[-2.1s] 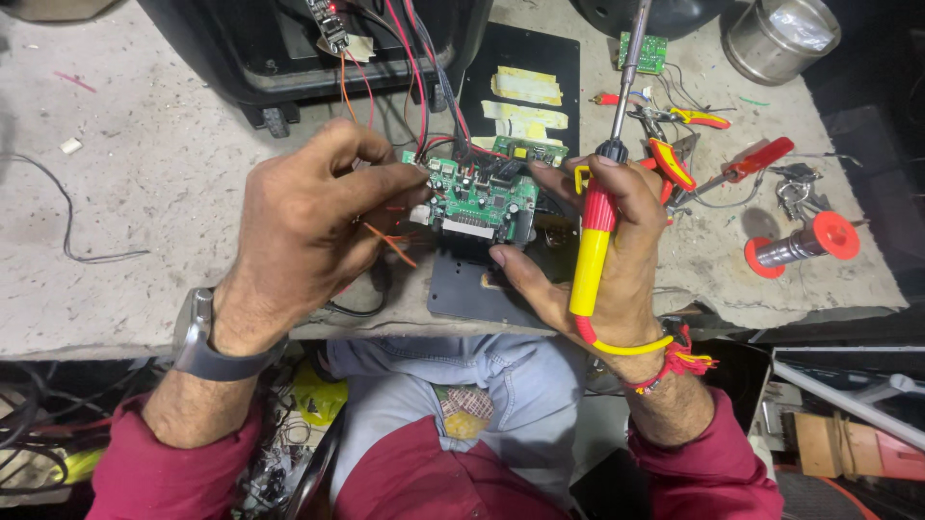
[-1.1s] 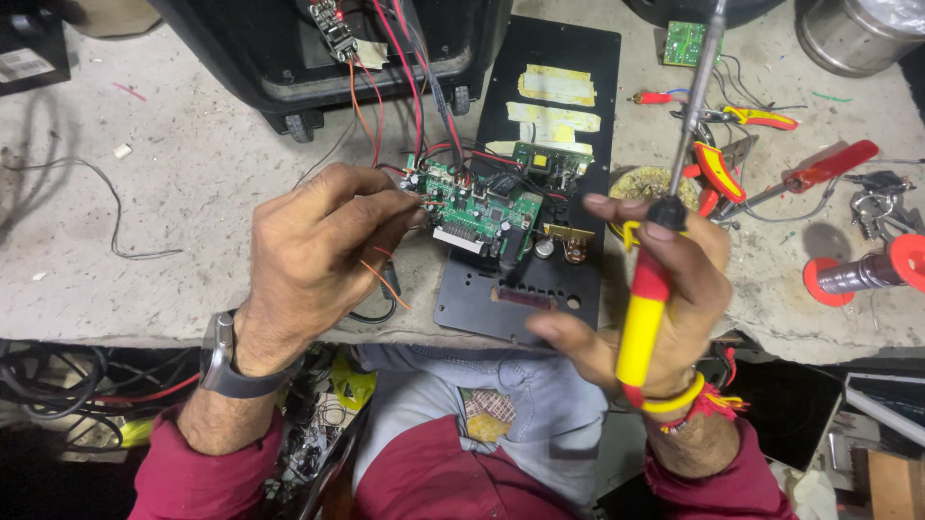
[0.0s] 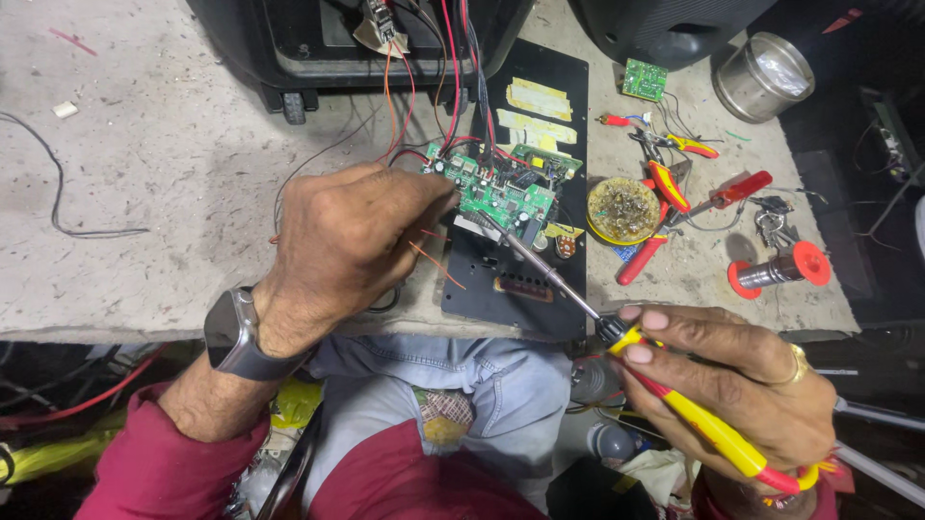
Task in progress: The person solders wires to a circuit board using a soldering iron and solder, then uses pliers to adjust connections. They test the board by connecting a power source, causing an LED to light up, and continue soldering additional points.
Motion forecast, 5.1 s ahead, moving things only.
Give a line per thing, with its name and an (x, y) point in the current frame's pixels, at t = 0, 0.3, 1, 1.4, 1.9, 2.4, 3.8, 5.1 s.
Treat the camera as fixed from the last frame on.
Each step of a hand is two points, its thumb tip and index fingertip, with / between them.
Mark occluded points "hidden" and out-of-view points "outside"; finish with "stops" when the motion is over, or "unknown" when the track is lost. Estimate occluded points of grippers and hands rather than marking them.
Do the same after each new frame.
red and yellow soldering iron: (636, 354) (615, 343) (598, 333) (595, 332) (589, 332) (588, 334) (744, 298) (578, 204)
large green circuit board: (499, 195) (493, 198) (488, 198) (488, 198) (488, 198) (488, 198) (488, 198) (480, 187)
pair of thin orange and red leads: (397, 137) (391, 137) (389, 141) (386, 142) (384, 143) (383, 145) (386, 127) (382, 117)
left hand: (440, 208)/(444, 190) (435, 207)/(440, 191) (440, 205)/(437, 192) (442, 205)/(437, 193) (439, 204)/(436, 195) (440, 207)/(438, 195) (444, 188)/(424, 171) (414, 180)/(400, 165)
right hand: (615, 363)/(639, 344) (604, 353)/(616, 327) (584, 340)/(590, 313) (582, 344)/(586, 313) (575, 339)/(578, 311) (575, 335)/(579, 311) (680, 304)/(710, 293) (501, 236)/(568, 171)

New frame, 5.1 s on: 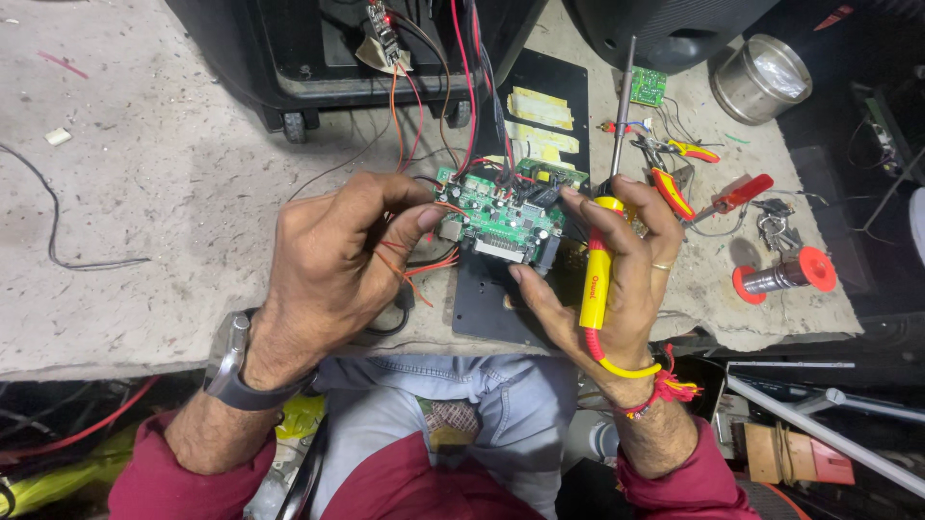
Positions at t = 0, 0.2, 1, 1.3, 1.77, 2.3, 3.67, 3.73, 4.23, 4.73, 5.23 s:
red and yellow soldering iron: (601, 231) (597, 234) (597, 234) (599, 242) (599, 242) (600, 243) (657, 271) (687, 282) outside (807, 431) (769, 384)
large green circuit board: (502, 217) (496, 214) (487, 214) (490, 217) (492, 218) (493, 219) (504, 229) (500, 238) stops
pair of thin orange and red leads: (402, 152) (397, 155) (380, 158) (385, 160) (381, 173) (337, 230) (252, 230) (259, 233) (308, 230) (346, 228) (353, 256)
loose pink and orange wire strip: (428, 267) (428, 267) (428, 267) (392, 249) (391, 261) (175, 295) (112, 224) stops
left hand: (436, 214)/(421, 199) (429, 230)/(417, 213) (371, 201)/(362, 194) (346, 188)/(335, 183) (356, 215)/(345, 205) (141, 128)/(180, 163) outside (30, 148)/outside unknown
right hand: (520, 262)/(592, 200) (519, 258)/(590, 199) (515, 257)/(584, 198) (511, 264)/(579, 202) (510, 268)/(578, 207) (510, 269)/(585, 207) (560, 294)/(656, 246) (605, 299)/(694, 267) outside (838, 433)/(805, 421) (766, 386)/(723, 366)

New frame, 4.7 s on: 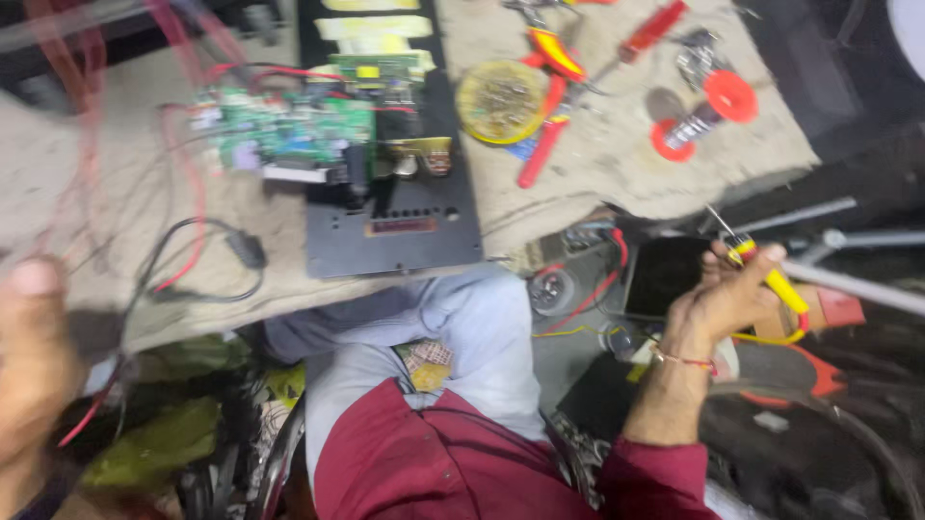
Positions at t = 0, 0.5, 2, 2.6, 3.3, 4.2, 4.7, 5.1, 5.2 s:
red and yellow soldering iron: (752, 257) (710, 220) (705, 230) stops
large green circuit board: (286, 133) (286, 133) (286, 133) (276, 123) (319, 94) (317, 136) (330, 80) outside outside
black amplifier panel with knobs: (387, 137) (387, 137) (387, 137) (387, 137) (387, 137) (386, 133) (418, 106) (450, 91) (453, 93)
pair of thin orange and red leads: (79, 159) (39, 180) (1, 203) (39, 208) (45, 242) (113, 213) (146, 200) (203, 151) (202, 154)
left hand: (109, 272)/(68, 268) (130, 290)/(89, 300) (210, 331)/(173, 320) (277, 336)/(269, 303) (259, 277)/(224, 268) (334, 277)/(319, 240) (383, 241)/(345, 195) (393, 167)/(328, 93) (399, 168)/(333, 103)
right hand: (778, 249)/(748, 247) (701, 222)/(660, 216) (341, 202)/(325, 177) (334, 186)/(314, 168) (376, 123)/(387, 84) (479, 262)/(522, 216) (503, 296)/(525, 282) (428, 145)/(438, 140) (418, 143)/(418, 136)

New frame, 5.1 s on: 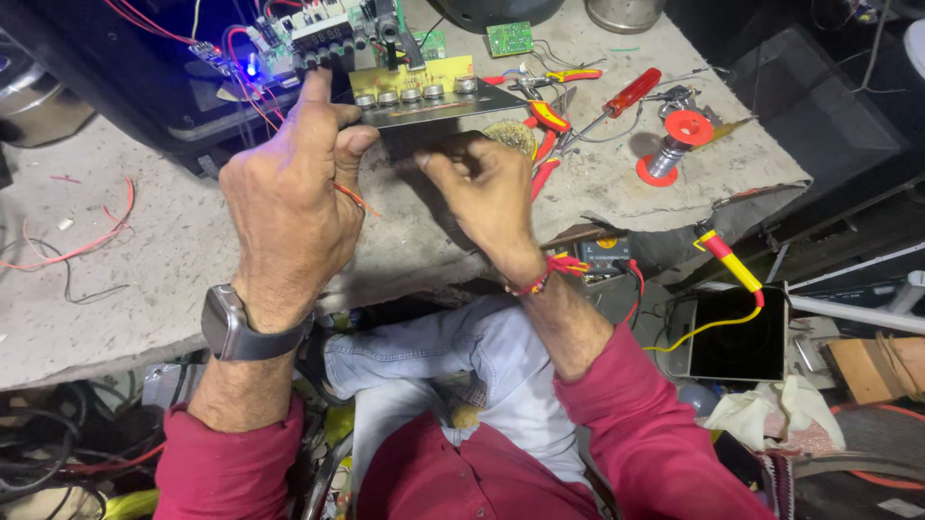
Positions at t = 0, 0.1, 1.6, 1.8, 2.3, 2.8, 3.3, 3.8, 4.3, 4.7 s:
large green circuit board: (321, 29) (330, 34) (298, 22) (294, 21) (329, 10) (329, 15) (340, 55) (332, 83) (335, 121) (325, 171)
black amplifier panel with knobs: (426, 104) (428, 105) (423, 63) (421, 63) (428, 75) (436, 79) (442, 110) (428, 128) (423, 165) (403, 179)
pair of thin orange and red leads: (263, 113) (263, 115) (348, 154) (349, 154) (224, 114) (219, 117) (227, 153) (214, 172) (203, 195) (203, 224)
left hand: (371, 128)/(330, 84) (374, 130)/(333, 90) (362, 83)/(335, 50) (358, 89)/(332, 58) (370, 100)/(327, 62) (368, 106)/(321, 63) (370, 160)/(334, 143) (351, 187)/(328, 173) (349, 217)/(332, 205) (332, 251)/(327, 235)
right hand: (425, 154)/(434, 153) (414, 149)/(416, 147) (455, 90)/(479, 54) (456, 84)/(479, 57) (464, 87)/(478, 58) (465, 101)/(503, 32) (482, 142)/(544, 81) (469, 150)/(485, 135) (480, 207)/(478, 197) (471, 263)/(457, 248)

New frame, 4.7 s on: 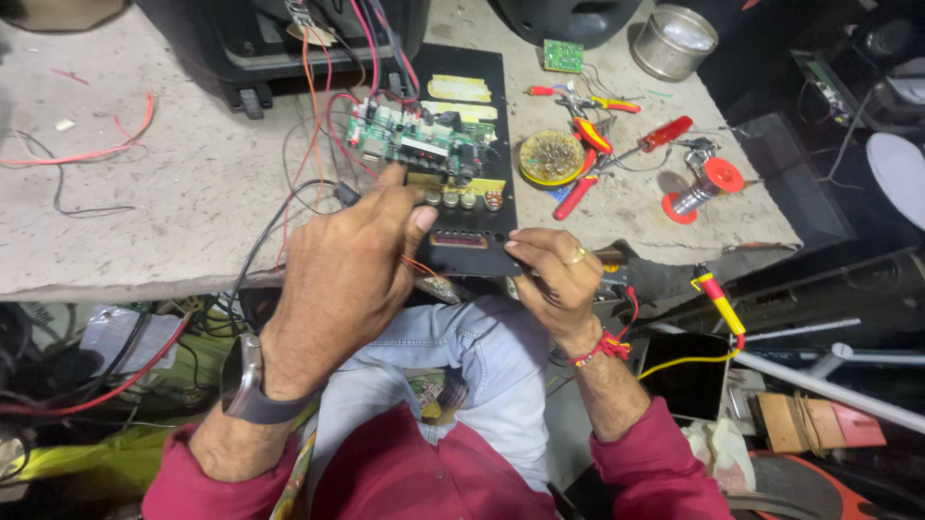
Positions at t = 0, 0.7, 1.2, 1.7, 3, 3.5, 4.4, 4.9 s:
black amplifier panel with knobs: (462, 166) (456, 146) stops
pair of thin orange and red leads: (308, 159) (292, 174) (173, 135) (175, 141) (176, 178) stops
black power cable with barrel plug: (341, 192) (341, 192) (341, 192) (341, 192) (341, 192) (341, 192) (259, 336) (310, 247)
left hand: (426, 217)/(416, 200) (413, 248)/(400, 219) (76, 203)/(36, 163) (158, 222)/(130, 203) (155, 365)/(113, 348) (261, 235)/(238, 218) (227, 434)/(233, 362) (281, 349)/(256, 319)
right hand: (520, 261)/(516, 243) (502, 273)/(521, 225) (502, 296)/(527, 230) (517, 272)/(540, 218) (624, 160)/(639, 147) (481, 231)/(496, 211) (415, 212)/(424, 188) (440, 226)/(450, 207)

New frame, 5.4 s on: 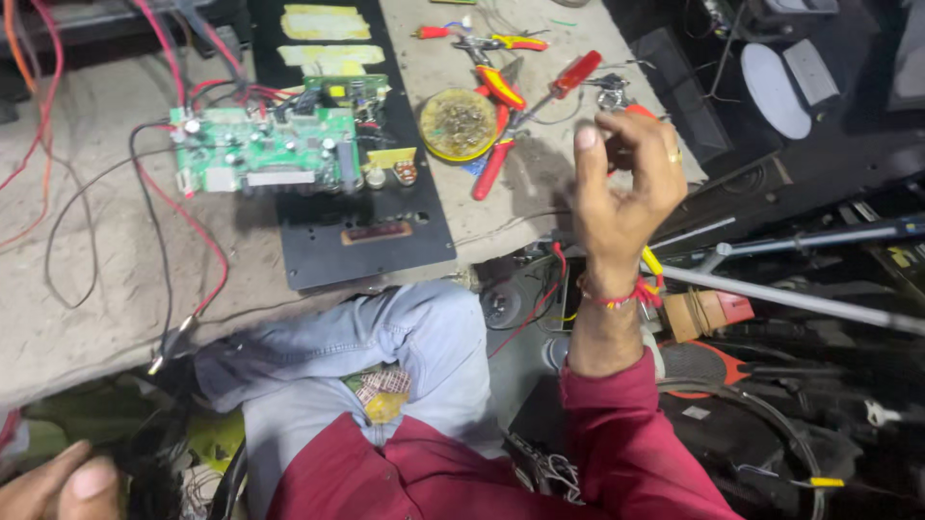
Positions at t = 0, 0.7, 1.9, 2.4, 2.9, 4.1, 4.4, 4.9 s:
large green circuit board: (266, 144) (266, 144) (266, 144) (266, 144) (266, 144) (334, 95) stops
slim red-handled screwdriver: (491, 169) (491, 169) (491, 169) (491, 169) (496, 173) (506, 157) (474, 162) (455, 172)
black power cable with barrel plug: (173, 347) (173, 347) (140, 356) hidden hidden hidden hidden hidden
left hand: (132, 409)/(110, 395) (71, 425)/(43, 416) (127, 386)/(92, 379) (192, 271)/(175, 238) (206, 206)/(183, 188) (286, 154)/(243, 113) (272, 153)/(245, 112) (254, 151)/(237, 113)
right hand: (581, 132)/(597, 123) (549, 81)/(550, 67) (531, 46)/(536, 42) (551, 136)/(550, 120) (512, 179)/(497, 168) (466, 173)/(498, 133) (430, 174)/(459, 140) (410, 181)/(436, 146)

